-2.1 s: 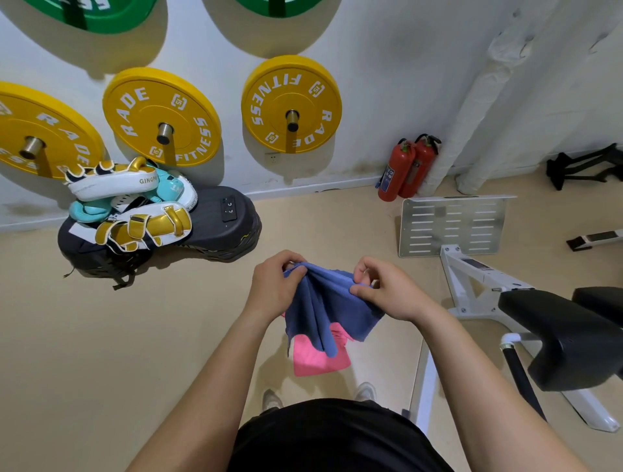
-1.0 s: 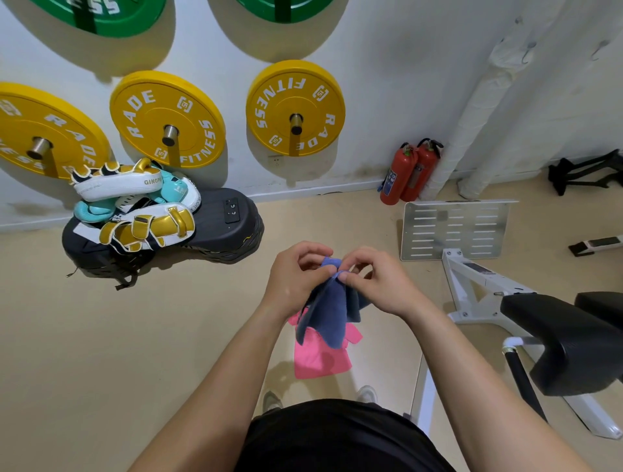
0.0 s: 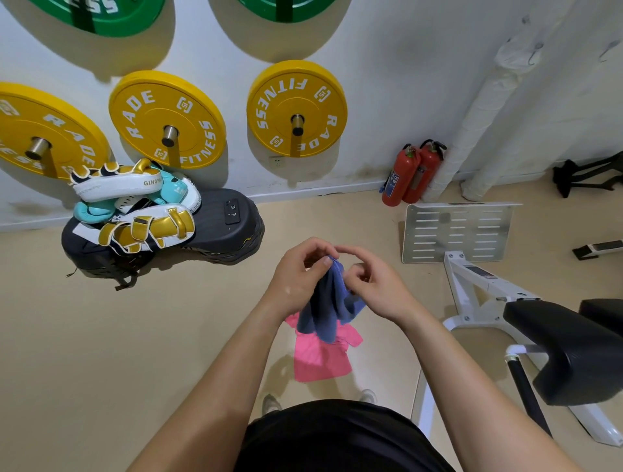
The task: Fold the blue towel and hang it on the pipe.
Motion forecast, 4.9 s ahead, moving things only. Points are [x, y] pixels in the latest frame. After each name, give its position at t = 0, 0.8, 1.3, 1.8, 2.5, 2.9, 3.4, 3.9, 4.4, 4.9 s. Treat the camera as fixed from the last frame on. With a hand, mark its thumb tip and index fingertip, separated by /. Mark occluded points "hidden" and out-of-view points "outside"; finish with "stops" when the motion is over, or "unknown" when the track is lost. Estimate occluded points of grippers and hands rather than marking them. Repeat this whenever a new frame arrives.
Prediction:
blue towel: [328, 300] [299, 285] [293, 277] [309, 279] [326, 245] [338, 262] [340, 295] [328, 283] [330, 293] [326, 283]
left hand: [323, 261]/[334, 258] [259, 229]/[267, 222] [231, 218]/[236, 211] [231, 220]/[234, 213] [247, 226]/[252, 230] [261, 225]/[267, 227] [330, 271]/[335, 271] [329, 276]/[329, 271] [322, 281]/[334, 270] [284, 274]/[283, 268]
right hand: [346, 276]/[333, 259] [358, 306]/[359, 299] [374, 295]/[354, 302] [370, 278]/[386, 282] [398, 203]/[394, 205] [412, 216]/[420, 228] [341, 273]/[338, 272] [338, 276]/[328, 271] [340, 273]/[331, 268] [360, 259]/[353, 258]

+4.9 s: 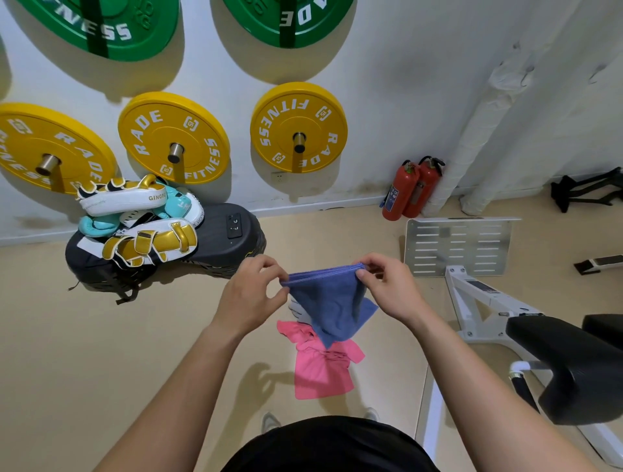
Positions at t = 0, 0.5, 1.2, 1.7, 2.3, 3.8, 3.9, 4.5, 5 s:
blue towel: [327, 297] [328, 281] [352, 258] [327, 274] [335, 307] [380, 261] [410, 246] [565, 116] [552, 62]
left hand: [285, 288]/[285, 282] [303, 268]/[307, 248] [323, 312]/[314, 312] [260, 262]/[263, 264] [323, 284]/[322, 293] [360, 240]/[356, 252] [388, 228]/[384, 239] [529, 113]/[525, 121] [529, 65]/[526, 68]
right hand: [360, 273]/[353, 272] [359, 275]/[348, 256] [356, 185]/[358, 192] [403, 244]/[405, 254] [344, 286]/[345, 286] [412, 248]/[406, 252] [439, 233]/[436, 242] [562, 126]/[575, 114] [560, 65]/[567, 61]

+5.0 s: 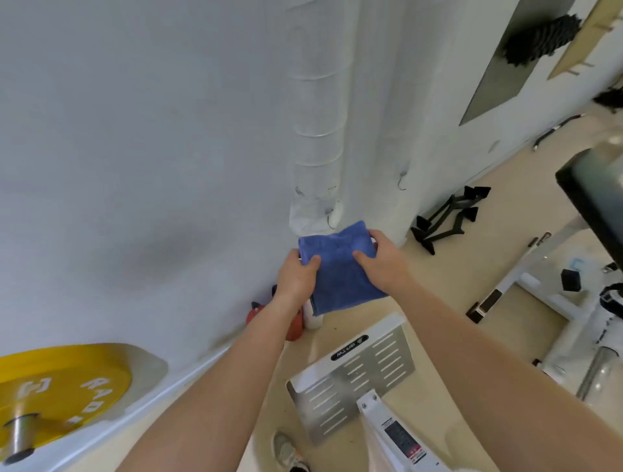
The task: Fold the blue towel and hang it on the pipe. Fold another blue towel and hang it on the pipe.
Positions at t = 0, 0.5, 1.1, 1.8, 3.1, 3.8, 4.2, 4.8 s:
blue towel: [340, 270] [332, 223] [330, 234] [335, 237] [326, 232] [324, 266] stops
left hand: [315, 256]/[313, 258] [313, 216]/[310, 221] [311, 231]/[305, 229] [318, 223]/[316, 226] [313, 238]/[302, 227] outside outside outside
right hand: [355, 250]/[362, 233] [346, 207]/[351, 205] [343, 217]/[347, 212] [333, 216]/[342, 222] [337, 230]/[333, 220] outside outside outside

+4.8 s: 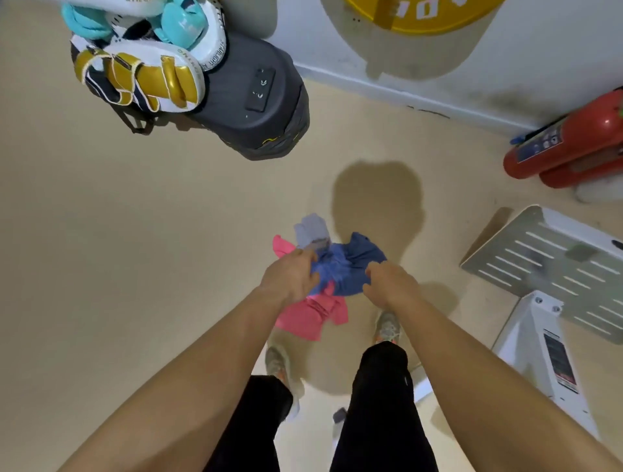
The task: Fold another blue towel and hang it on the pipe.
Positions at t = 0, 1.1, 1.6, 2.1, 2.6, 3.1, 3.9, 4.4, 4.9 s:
blue towel: [346, 266] [342, 261] [311, 271] [261, 307] [262, 349] [292, 364] [401, 312] [373, 289] [336, 305]
left hand: [316, 273]/[316, 257] [317, 263]/[317, 264] [202, 321]/[199, 342] outside outside outside outside [67, 387]/[64, 396] outside
right hand: [371, 281]/[371, 277] [350, 291]/[347, 291] [269, 347]/[264, 353] outside outside unknown

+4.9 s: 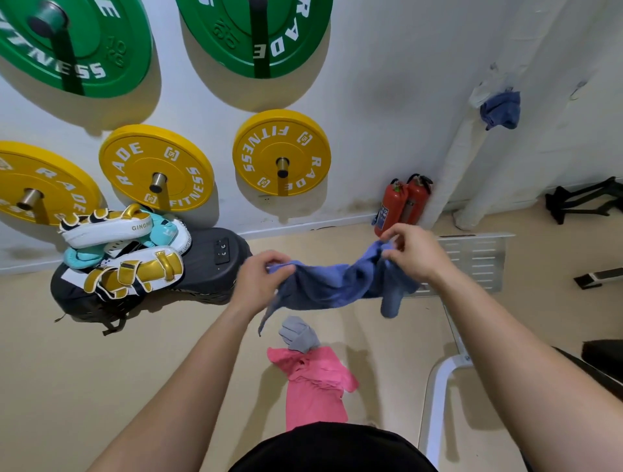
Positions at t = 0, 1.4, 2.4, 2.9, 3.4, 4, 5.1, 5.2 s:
blue towel: [341, 282] [335, 322] [333, 316] [314, 306] [305, 292] [313, 299] [327, 295] [328, 308]
left hand: [289, 269]/[290, 267] [324, 283]/[320, 277] [320, 274]/[328, 273] [304, 258]/[311, 257] [258, 242]/[264, 238] [252, 240]/[257, 238] [265, 268]/[268, 267] [286, 279]/[289, 278]
right hand: [385, 254]/[382, 246] [342, 294]/[333, 287] [336, 279]/[327, 277] [348, 309]/[349, 301] [391, 314]/[386, 305] [395, 316]/[383, 326] [378, 258]/[383, 264] [357, 276]/[364, 282]

